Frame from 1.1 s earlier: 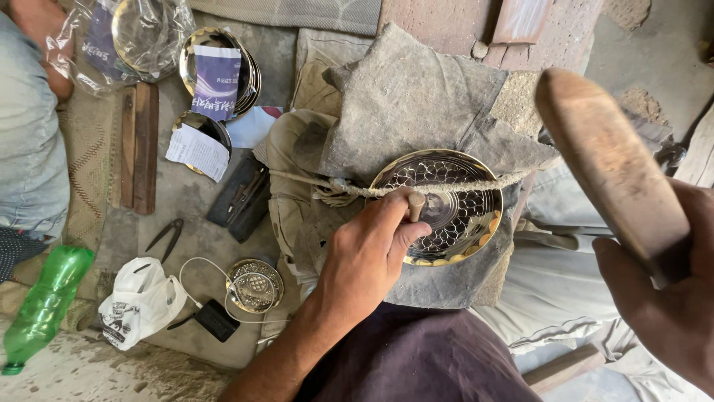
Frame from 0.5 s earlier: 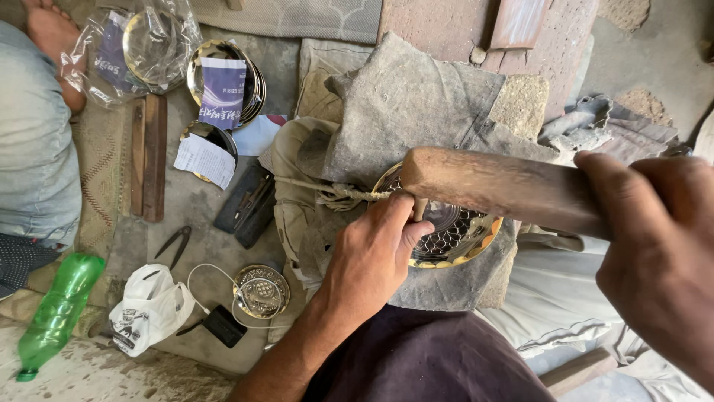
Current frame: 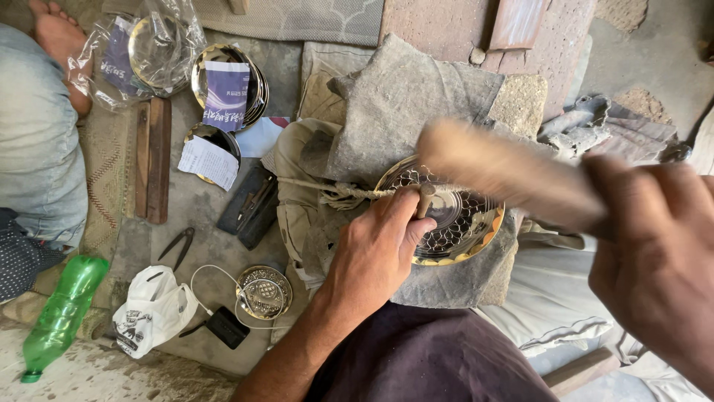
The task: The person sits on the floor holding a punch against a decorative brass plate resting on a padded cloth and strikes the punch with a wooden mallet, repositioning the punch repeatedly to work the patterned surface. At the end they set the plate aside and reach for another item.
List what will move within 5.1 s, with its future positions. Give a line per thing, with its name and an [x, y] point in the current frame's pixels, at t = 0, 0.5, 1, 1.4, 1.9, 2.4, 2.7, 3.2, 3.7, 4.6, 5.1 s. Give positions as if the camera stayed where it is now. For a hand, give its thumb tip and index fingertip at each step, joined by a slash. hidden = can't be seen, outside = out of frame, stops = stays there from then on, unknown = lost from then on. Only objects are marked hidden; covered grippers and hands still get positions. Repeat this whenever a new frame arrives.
wooden mallet: [521, 179] [526, 170] [529, 195] [520, 167] [505, 161] [527, 134] [518, 161] [514, 185] [517, 173] [544, 166] [515, 170]
left hand: [434, 224]/[419, 202] [439, 216]/[427, 190] [428, 210]/[414, 198] [427, 215]/[409, 190] [428, 215]/[409, 196] [429, 215]/[413, 196] [430, 215]/[415, 197] [431, 216]/[417, 189] [433, 217]/[420, 188] [430, 220]/[418, 190] [432, 221]/[417, 194]
right hand: [618, 221]/[599, 161] [617, 209]/[622, 140] [631, 209]/[607, 152] [630, 184]/[600, 121] [616, 169]/[581, 112] [622, 171]/[583, 112] [618, 172]/[585, 123] [618, 194]/[586, 141] [627, 203]/[597, 146] [644, 213]/[617, 150] [615, 193]/[596, 136]

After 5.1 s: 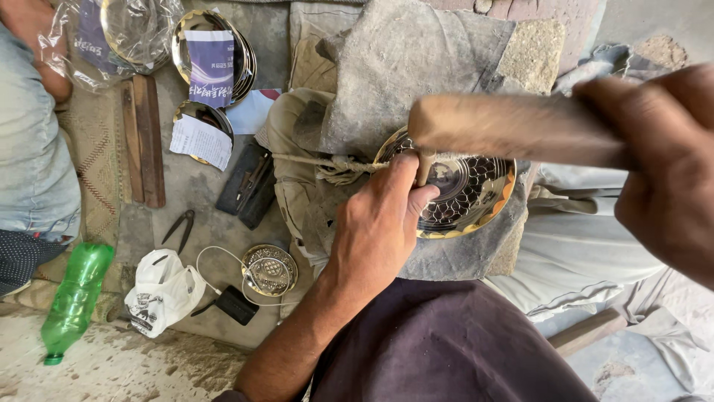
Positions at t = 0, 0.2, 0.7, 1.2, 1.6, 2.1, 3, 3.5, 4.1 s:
wooden mallet: [527, 130] [528, 133] [575, 87] [578, 113] [541, 153] [632, 80] [510, 280] stops
metal punch: [423, 170] [423, 171] [427, 168] [431, 167] [434, 169] [435, 161] [462, 307] [595, 163] [572, 70]
left hand: [436, 190]/[420, 161] [436, 192]/[420, 161] [437, 194]/[426, 159] [438, 194]/[429, 156] [436, 192]/[429, 159] [432, 184]/[430, 145] [450, 318]/[450, 295] outside [523, 24]/outside
right hand: [639, 150]/[621, 85] [642, 148]/[609, 79] [639, 155]/[629, 76] [635, 167]/[607, 122] [632, 179]/[610, 135] [632, 167]/[632, 113] [536, 282]/[546, 258] [603, 184]/[596, 165] [564, 94]/[588, 60]

